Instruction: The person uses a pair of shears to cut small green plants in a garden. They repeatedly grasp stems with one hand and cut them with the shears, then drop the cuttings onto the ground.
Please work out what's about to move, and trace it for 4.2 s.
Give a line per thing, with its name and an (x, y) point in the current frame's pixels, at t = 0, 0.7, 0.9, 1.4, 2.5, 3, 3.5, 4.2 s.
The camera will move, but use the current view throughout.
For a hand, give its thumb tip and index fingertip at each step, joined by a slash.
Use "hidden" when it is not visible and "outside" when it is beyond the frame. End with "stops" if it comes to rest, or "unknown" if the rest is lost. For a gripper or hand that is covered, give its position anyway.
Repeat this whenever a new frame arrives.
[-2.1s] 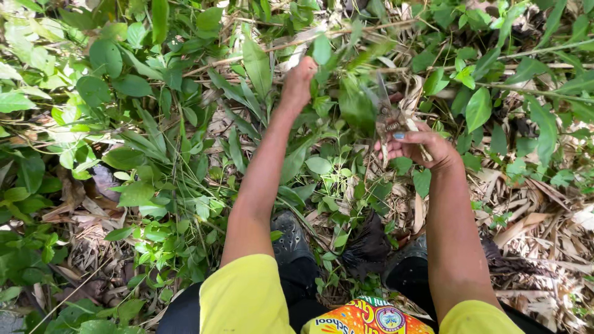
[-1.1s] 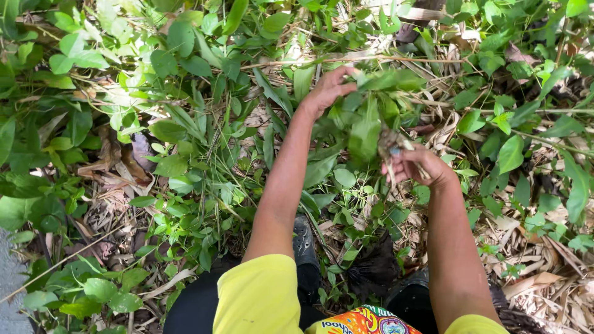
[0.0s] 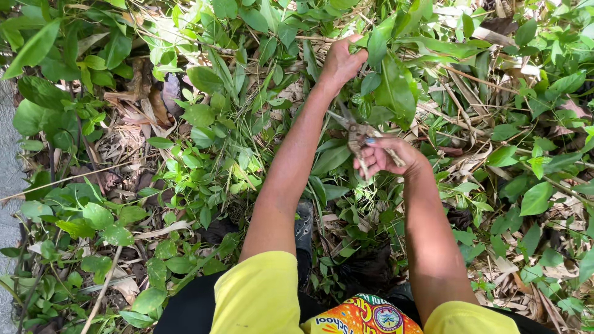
pruning shears: (356, 133) (363, 130) (367, 130) (372, 125) (413, 150) (410, 154) (384, 124) (374, 124)
bunch of broad-leaved plant stems: (392, 61) (398, 61) (390, 56) (391, 57) (440, 70) (435, 102) (402, 58) (370, 56)
left hand: (362, 56)/(367, 40) (370, 59)/(374, 39) (362, 57)/(366, 34) (368, 53)/(370, 39) (384, 93)/(388, 79) (375, 113)/(381, 109) (358, 72)/(360, 67) (335, 74)/(339, 71)
right hand: (372, 141)/(358, 150) (375, 137)/(361, 144) (379, 136)/(367, 144) (377, 128)/(372, 128) (424, 156)/(412, 164) (424, 161)/(411, 170) (389, 130)/(378, 134) (373, 127)/(370, 119)

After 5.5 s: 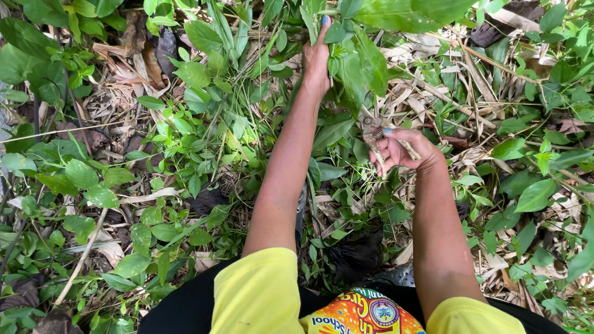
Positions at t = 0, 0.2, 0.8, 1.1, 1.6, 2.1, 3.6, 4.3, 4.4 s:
pruning shears: (371, 128) (365, 127) (363, 121) (368, 112) (351, 122) (405, 90) (404, 58) (363, 17) (366, 15)
bunch of broad-leaved plant stems: (358, 37) (361, 38) (341, 36) (338, 38) (356, 56) (367, 32) (449, 71) stops
left hand: (329, 23)/(314, 43) (329, 25)/(319, 41) (301, 23)/(311, 35) (301, 28)/(307, 41) (329, 46)/(308, 58) (325, 9)/(318, 3) outside (340, 10)/(341, 10) (343, 9)/(343, 12)
right hand: (390, 131)/(371, 136) (374, 125)/(368, 128) (379, 117)/(361, 132) (380, 114)/(373, 121) (357, 113)/(344, 115) (422, 101)/(400, 95) (415, 72)/(398, 63) (374, 28)/(360, 28) (375, 25)/(363, 25)

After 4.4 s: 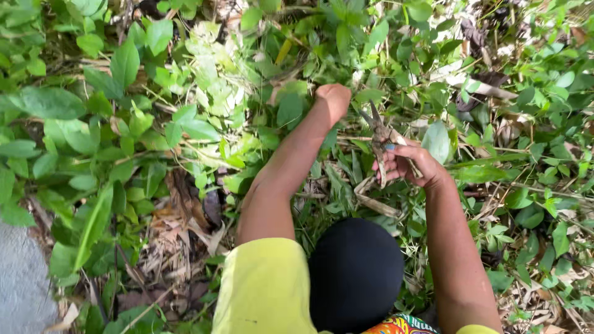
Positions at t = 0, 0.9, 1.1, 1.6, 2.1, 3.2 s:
pruning shears: (381, 135) (357, 121) (368, 116) (364, 115) (363, 114) (368, 93)
bunch of small-leaved vines: (357, 63) (359, 42) (353, 43) (354, 38) (350, 37) (347, 31)
left hand: (339, 103)/(339, 104) (343, 57)/(346, 51) (334, 52)/(333, 52) (330, 47)/(335, 50) (327, 35)/(331, 38) (333, 38)/(333, 50)
right hand: (395, 147)/(379, 139) (368, 122)/(362, 124) (383, 124)/(369, 128) (375, 106)/(361, 114) (382, 116)/(362, 124) (378, 90)/(370, 96)

